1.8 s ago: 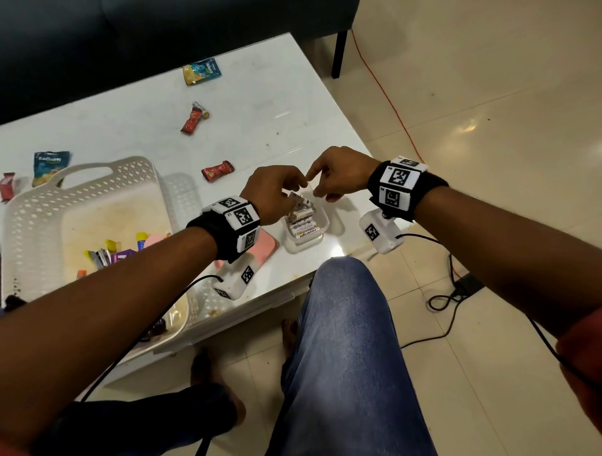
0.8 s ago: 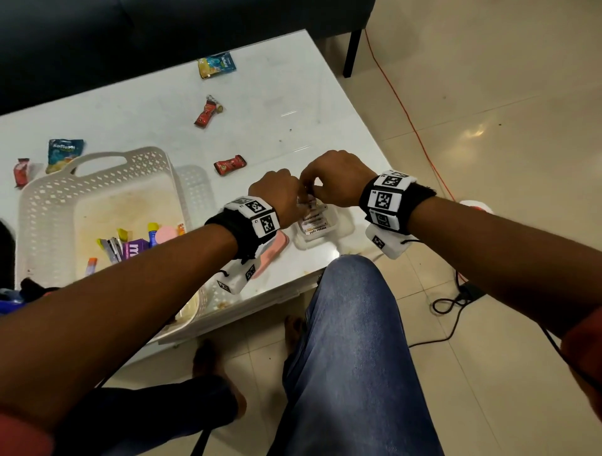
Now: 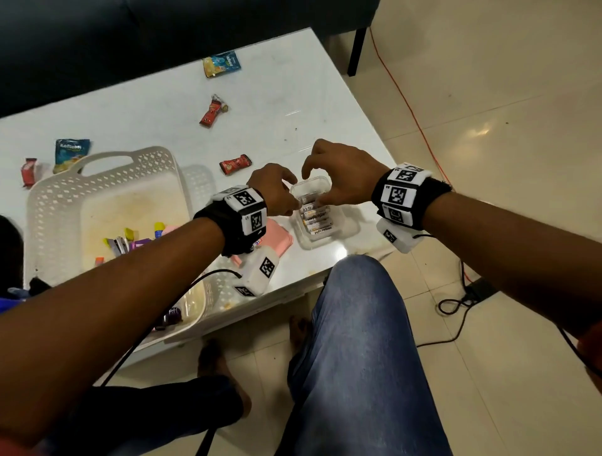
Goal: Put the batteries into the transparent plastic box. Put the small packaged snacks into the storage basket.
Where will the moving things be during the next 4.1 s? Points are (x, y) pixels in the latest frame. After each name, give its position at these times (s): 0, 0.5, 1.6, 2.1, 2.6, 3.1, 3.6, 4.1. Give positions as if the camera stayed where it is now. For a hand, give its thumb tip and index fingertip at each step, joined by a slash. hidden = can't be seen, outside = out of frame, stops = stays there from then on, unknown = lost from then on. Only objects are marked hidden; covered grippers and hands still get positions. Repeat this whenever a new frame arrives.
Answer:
left hand: (302, 207)/(297, 183) (299, 210)/(300, 189) (301, 211)/(300, 189) (302, 209)/(299, 188) (173, 193)/(174, 186) outside outside outside
right hand: (315, 204)/(308, 180) (316, 201)/(308, 196) (320, 193)/(322, 198) (316, 192)/(311, 194) (216, 188)/(211, 183) (192, 224)/(194, 208) (197, 189)/(199, 174) outside

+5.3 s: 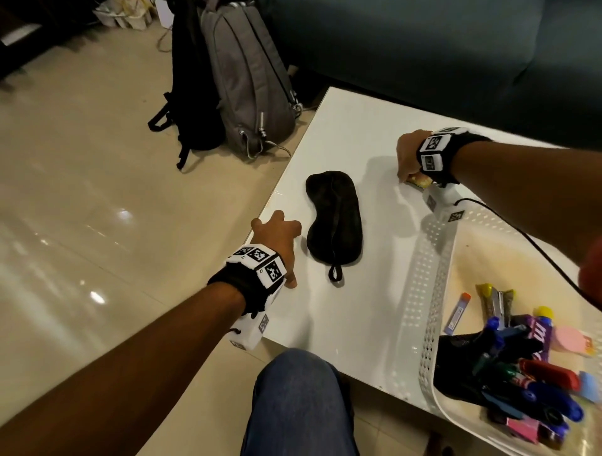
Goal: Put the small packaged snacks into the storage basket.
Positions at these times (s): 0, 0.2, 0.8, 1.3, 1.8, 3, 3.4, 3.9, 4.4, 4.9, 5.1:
teal snack sachet: (420, 180) (405, 188) (516, 167) (471, 268) (458, 257) (445, 249) stops
red wrapped candy: (589, 221) (589, 221) (589, 221) (589, 221) (589, 221) (589, 221) (589, 221) outside outside outside outside
left hand: (299, 286)/(295, 238) (298, 287)/(295, 238) (293, 273)/(292, 234) (449, 249)/(430, 230) (453, 270)/(455, 236) (439, 264)/(437, 229) (526, 199)/(519, 179) outside outside outside outside
right hand: (397, 184)/(409, 173) (387, 186)/(391, 172) (533, 147)/(528, 151) (496, 257)/(469, 252) (482, 267)/(474, 256) outside outside outside outside outside outside

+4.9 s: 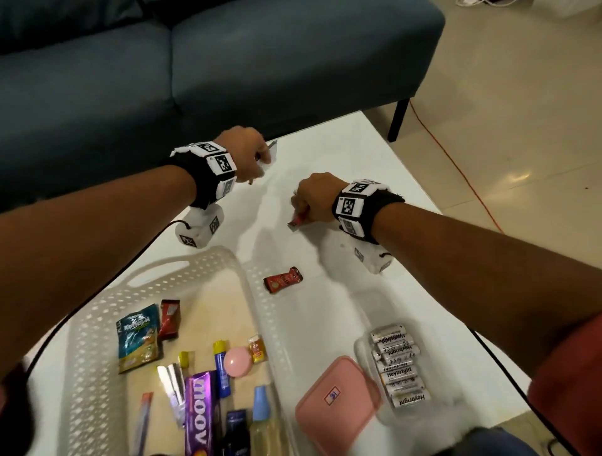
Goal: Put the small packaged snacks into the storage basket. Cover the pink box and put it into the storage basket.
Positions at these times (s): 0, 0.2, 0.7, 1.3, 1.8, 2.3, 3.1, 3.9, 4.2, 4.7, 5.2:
teal snack sachet: (269, 153) (243, 173) (162, 282) (137, 331) (132, 333) (134, 332) (138, 346) (131, 338) (133, 336) stops
red wrapped candy: (298, 220) (295, 222) (279, 277) (263, 247) (170, 295) hidden hidden hidden hidden (190, 300) (190, 300)
red wrapped candy: (282, 280) (282, 280) (278, 284) (263, 248) (177, 298) hidden hidden hidden hidden (209, 300) (209, 300)
left hand: (259, 166)/(268, 158) (223, 180)/(239, 147) (140, 283)/(152, 272) (115, 338)/(120, 302) (80, 361)/(73, 317) (80, 364)/(73, 314) (80, 363)/(73, 315) (80, 361)/(73, 314) (79, 362)/(70, 314) (49, 330)/(51, 305) (315, 300)/(312, 249)
right hand: (291, 223)/(306, 215) (290, 225)/(299, 215) (274, 287)/(282, 276) (262, 258)/(277, 258) (169, 307)/(177, 291) (153, 346)/(153, 309) (145, 343)/(124, 313) (137, 354)/(147, 351) (128, 346)/(121, 332) (226, 247)/(221, 235) (391, 253)/(382, 242)

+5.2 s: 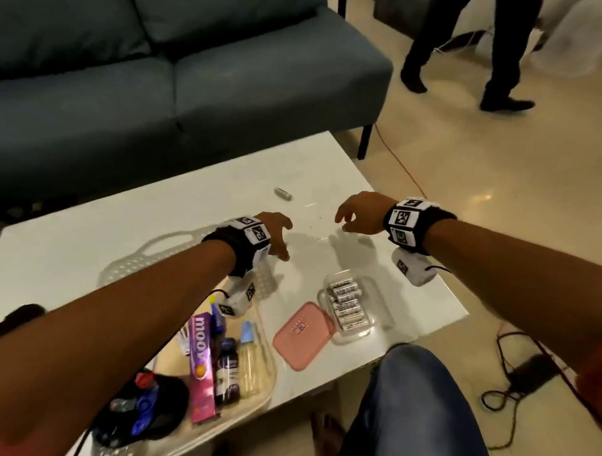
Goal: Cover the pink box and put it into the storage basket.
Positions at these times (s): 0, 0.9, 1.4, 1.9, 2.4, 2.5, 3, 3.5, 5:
pink box lid: (304, 335) (304, 335) (304, 335) (304, 335) (304, 335) (304, 335) (295, 347) (295, 311) (354, 295)
white battery: (283, 194) (316, 249) (344, 295) (353, 296) (352, 292) (352, 292) hidden hidden hidden
left hand: (289, 259)/(288, 226) (300, 272)/(299, 243) (335, 301)/(332, 275) (332, 306)/(336, 275) (339, 298)/(330, 273) (328, 294)/(321, 274) (272, 399)/(283, 367) (270, 389)/(271, 363) (337, 299)/(334, 278)
right hand: (344, 226)/(338, 221) (342, 232)/(331, 231) (357, 295)/(342, 295) (361, 302)/(343, 294) (345, 284)/(340, 278) (338, 275)/(332, 270) (317, 370)/(281, 333) (272, 334)/(288, 283) (363, 281)/(368, 277)

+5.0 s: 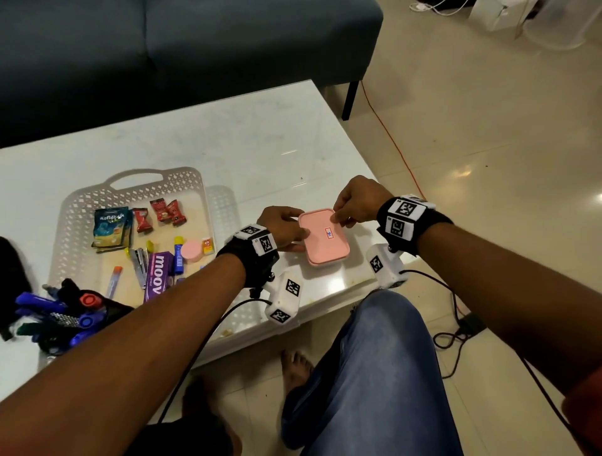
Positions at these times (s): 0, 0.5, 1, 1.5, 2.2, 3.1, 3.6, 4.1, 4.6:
transparent plastic box: (325, 246) (321, 243) (322, 243) (321, 241) (300, 234) (111, 226) (84, 225) (83, 241) (82, 240)
pink box lid: (324, 236) (323, 233) (323, 234) (322, 233) (300, 224) (122, 212) (92, 206) (90, 224) (88, 223)
left hand: (307, 237)/(305, 219) (316, 255)/(295, 223) (318, 262)/(304, 220) (307, 257)/(301, 218) (286, 239)/(281, 228) (2, 254)/(8, 244) (55, 279)/(58, 254) (54, 280)/(57, 254) outside
right hand: (332, 221)/(337, 218) (333, 237)/(344, 238) (338, 248)/(335, 219) (328, 209)/(326, 213) (313, 210)/(319, 217) (112, 191)/(123, 191) (105, 208)/(113, 209) (101, 242)/(114, 243) outside

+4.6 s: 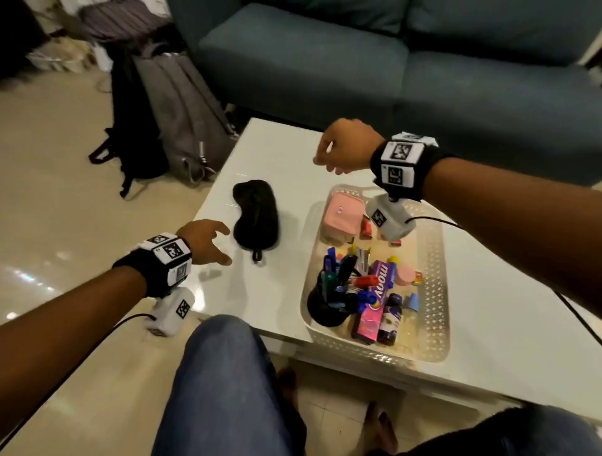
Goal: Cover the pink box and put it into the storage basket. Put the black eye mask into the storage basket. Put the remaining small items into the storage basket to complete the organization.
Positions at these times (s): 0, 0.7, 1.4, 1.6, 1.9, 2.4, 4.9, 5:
black eye mask: (256, 215) (256, 208) (339, 128) (411, 180) (397, 239) (387, 237) stops
red wrapped candy: hidden hidden (221, 238) (221, 238) (221, 238) (221, 238) (244, 294) (243, 294)
left hand: (232, 264)/(227, 235) (196, 305)/(198, 267) (222, 260)/(217, 244) (234, 291)/(234, 260) (218, 306)/(243, 266) (211, 275)/(210, 260) unknown
right hand: (315, 160)/(322, 164) (245, 226)/(248, 211) (340, 114)/(341, 106) (418, 174)/(417, 170) (389, 239)/(403, 239) (360, 205)/(373, 201) (232, 296)/(224, 281) (232, 295)/(223, 281)

